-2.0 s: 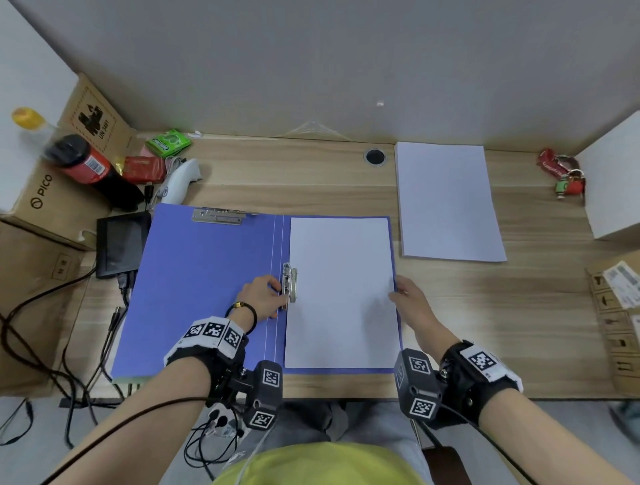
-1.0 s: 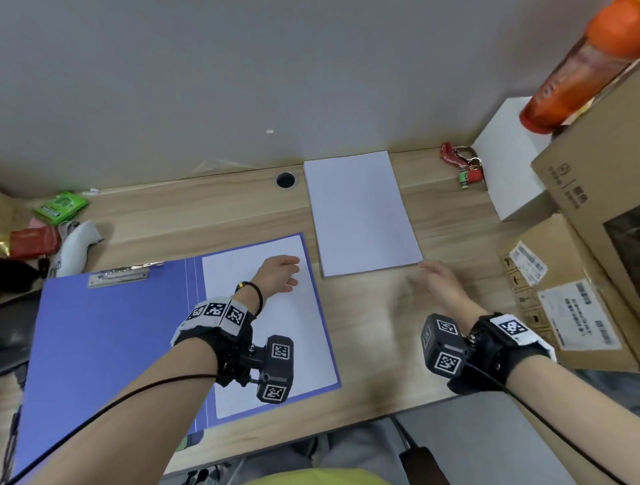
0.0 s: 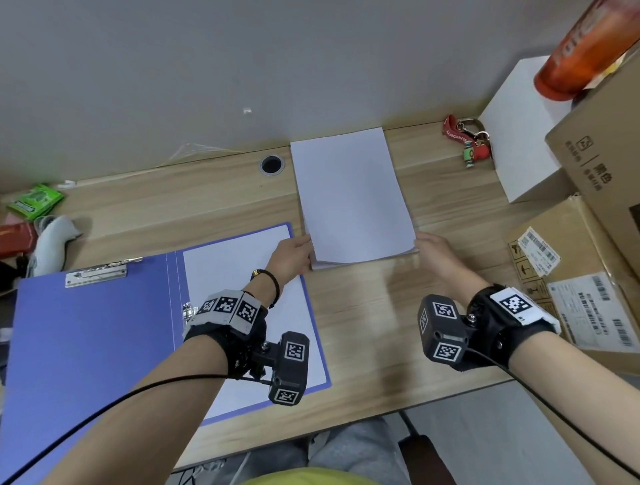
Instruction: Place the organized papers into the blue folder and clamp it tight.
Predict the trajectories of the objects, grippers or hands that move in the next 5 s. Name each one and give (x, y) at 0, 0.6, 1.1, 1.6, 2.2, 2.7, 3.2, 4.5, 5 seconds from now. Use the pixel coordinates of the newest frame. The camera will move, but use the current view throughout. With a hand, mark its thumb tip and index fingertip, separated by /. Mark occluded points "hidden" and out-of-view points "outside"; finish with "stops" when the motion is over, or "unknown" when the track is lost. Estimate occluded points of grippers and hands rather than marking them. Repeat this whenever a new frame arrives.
blue folder: (170, 345) (170, 345) (170, 345) (170, 345) (170, 345) (170, 345) (183, 340) (267, 320) (267, 320)
white paper sheaf: (254, 317) (254, 317) (254, 317) (254, 317) (254, 317) (254, 317) (281, 300) (336, 293) (336, 293)
white paper sheaf: (352, 197) (355, 193) (338, 192) (231, 249) (241, 267) (176, 326) (193, 327) (203, 362) (193, 349)
left hand: (310, 245)/(315, 235) (323, 248)/(321, 223) (264, 269)/(272, 238) (183, 301)/(187, 269) (175, 283)/(186, 261) (127, 349)/(138, 326) (140, 349)/(144, 328) (152, 374)/(159, 358) (147, 354)/(139, 332)
right hand: (416, 248)/(405, 247) (431, 228)/(426, 231) (382, 219)/(376, 205) (287, 266)/(268, 250) (286, 250)/(280, 238) (305, 319)/(299, 326) (303, 300)/(295, 291) (249, 336)/(244, 328) (238, 333)/(243, 319)

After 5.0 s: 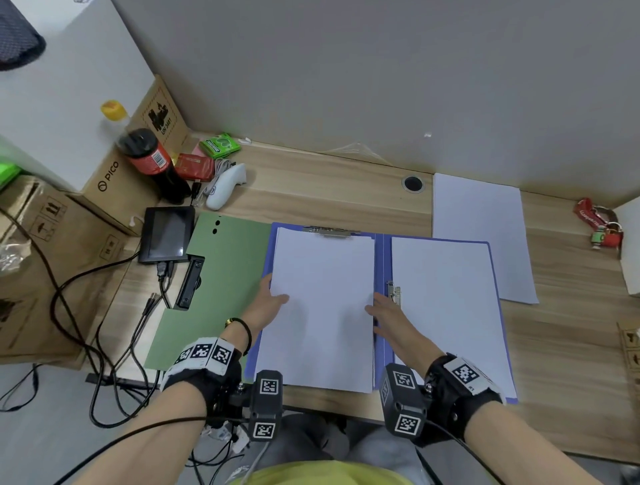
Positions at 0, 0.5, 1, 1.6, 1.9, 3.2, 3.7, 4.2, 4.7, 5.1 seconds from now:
blue folder: (382, 310) (382, 310) (382, 310) (382, 310) (382, 310) (382, 310) (382, 310) (382, 310) (381, 310) (358, 302)
white paper sheaf: (319, 308) (319, 306) (319, 305) (321, 307) (321, 307) (321, 307) (321, 307) (321, 307) (321, 307) (329, 285)
left hand: (285, 297)/(276, 277) (288, 286)/(270, 265) (283, 282)/(269, 259) (300, 258)/(301, 247) (329, 241)/(343, 230) (307, 216)/(307, 220) (308, 222)/(305, 226) (269, 249)/(266, 241) (265, 277)/(261, 266) (320, 225)/(319, 208)
right hand: (372, 309)/(369, 300) (364, 294)/(367, 286) (367, 287)/(377, 278) (400, 290)/(391, 283) (411, 295)/(406, 296) (402, 285)/(399, 302) (401, 284)/(398, 301) (409, 295)/(402, 304) (400, 307)/(397, 313) (370, 270)/(356, 277)

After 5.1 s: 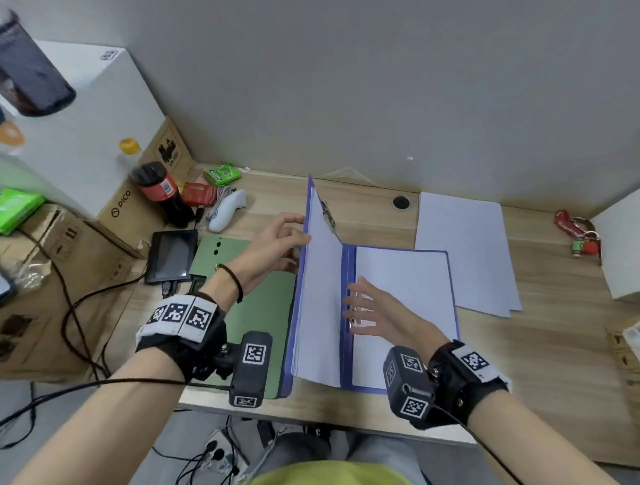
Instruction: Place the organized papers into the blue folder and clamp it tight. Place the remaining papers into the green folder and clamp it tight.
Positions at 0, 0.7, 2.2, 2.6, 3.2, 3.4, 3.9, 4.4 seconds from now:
blue folder: (348, 310) (403, 322) (366, 241) (363, 234) (373, 230) stops
left hand: (308, 238)/(308, 224) (330, 310)/(333, 312) (320, 253)/(309, 244) (316, 276)/(304, 251) (358, 259)/(366, 246) (398, 272)/(398, 260) (436, 279)/(441, 266) (416, 273)/(419, 262)
right hand: (357, 279)/(347, 288) (468, 339)/(452, 344) (406, 285)/(404, 274) (401, 277)/(397, 276) (478, 312)/(474, 303) (498, 309)/(504, 303) (514, 310)/(518, 306) (520, 310)/(519, 310)

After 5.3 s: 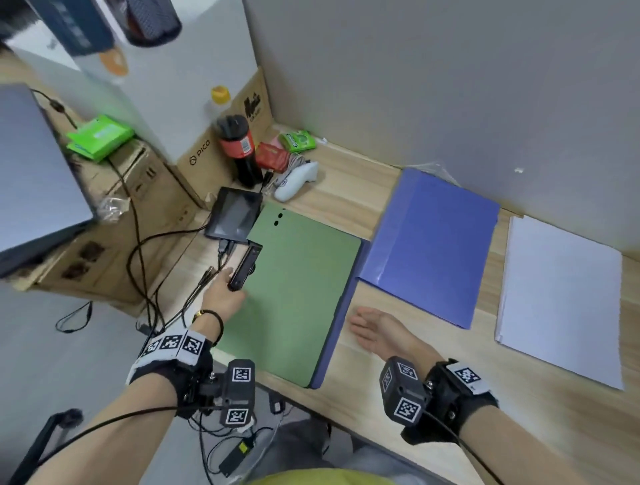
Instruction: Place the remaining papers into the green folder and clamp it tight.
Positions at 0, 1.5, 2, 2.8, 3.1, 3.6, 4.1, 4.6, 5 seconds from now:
green folder with black interior: (290, 295) (387, 299) (485, 325) (428, 307) (397, 340) (378, 339) (367, 336) (372, 339) (356, 322)
left hand: (248, 295)/(234, 272) (316, 244)/(308, 272) (543, 343)/(477, 271) (319, 238)/(328, 234) (288, 274)/(289, 274) (322, 293)/(315, 258) (327, 300)/(305, 260) (421, 303)/(428, 293) (423, 306)/(419, 287)
right hand: (360, 315)/(353, 312) (469, 271)/(418, 278) (566, 307)/(513, 293) (590, 324)/(549, 315) (554, 357)/(558, 366) (500, 377)/(493, 358) (478, 368)/(480, 357) (510, 379)/(501, 364) (519, 373)/(507, 359)

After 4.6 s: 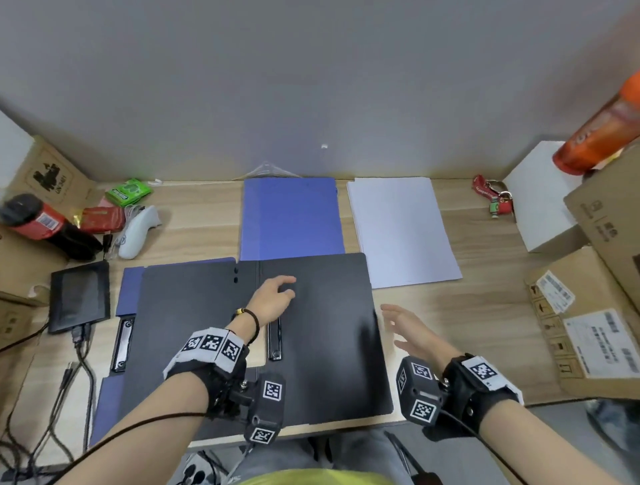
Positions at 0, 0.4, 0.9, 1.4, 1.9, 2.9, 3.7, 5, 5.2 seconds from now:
green folder with black interior: (260, 345) (246, 337) (243, 343) (243, 343) (243, 343) (243, 343) (243, 343) (248, 339) (250, 339)
white paper sheaf: hidden hidden hidden (410, 226) (411, 224) (394, 175) (301, 257) (323, 334) (326, 334)
left hand: (288, 291)/(294, 278) (297, 292)/(292, 276) (367, 266)/(377, 262) (373, 262)/(375, 256) (394, 240)/(384, 240) (327, 238)/(326, 209) (245, 257)/(255, 255) (269, 323)/(262, 316) (266, 323)/(258, 313)
right hand: (379, 314)/(373, 305) (383, 306)/(372, 300) (460, 271)/(455, 262) (460, 268)/(451, 255) (455, 267)/(449, 258) (428, 218)/(425, 200) (343, 266)/(333, 258) (365, 328)/(355, 315) (368, 327)/(356, 313)

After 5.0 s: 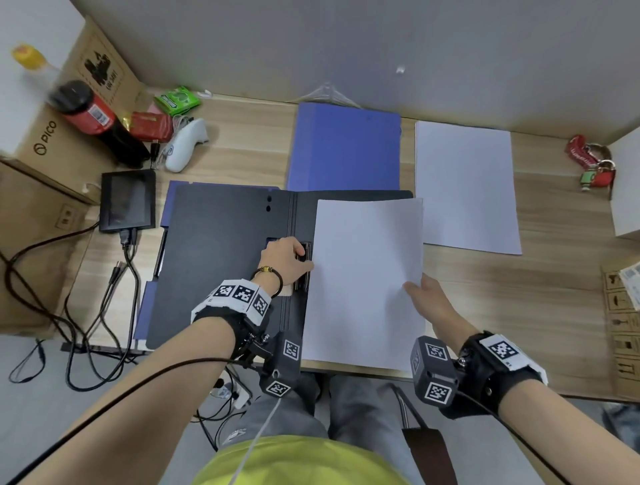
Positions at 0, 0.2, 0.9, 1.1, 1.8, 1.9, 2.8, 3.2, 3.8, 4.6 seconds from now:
green folder with black interior: (287, 272) (289, 273) (292, 273) (293, 273) (284, 279) (284, 279) (240, 234) (328, 222) (341, 241) (339, 188)
white paper sheaf: (364, 283) (366, 283) (359, 273) (361, 273) (347, 285) (347, 285) (347, 285) (347, 285) hidden hidden
left hand: (310, 261)/(303, 253) (307, 261)/(299, 249) (309, 261)/(299, 245) (311, 262)/(302, 246) (237, 250)/(242, 240) (209, 257)/(212, 246) (194, 207)/(190, 186) (320, 213)/(334, 204) (287, 270)/(279, 256) (290, 215)/(284, 203)
right hand: (410, 285)/(400, 270) (413, 285)/(402, 269) (403, 268)/(390, 255) (405, 269)/(391, 254) (372, 270)/(365, 267) (345, 272)/(338, 272) (288, 216)/(281, 226) (351, 202)/(332, 202) (399, 293)/(405, 283) (387, 268)/(393, 267)

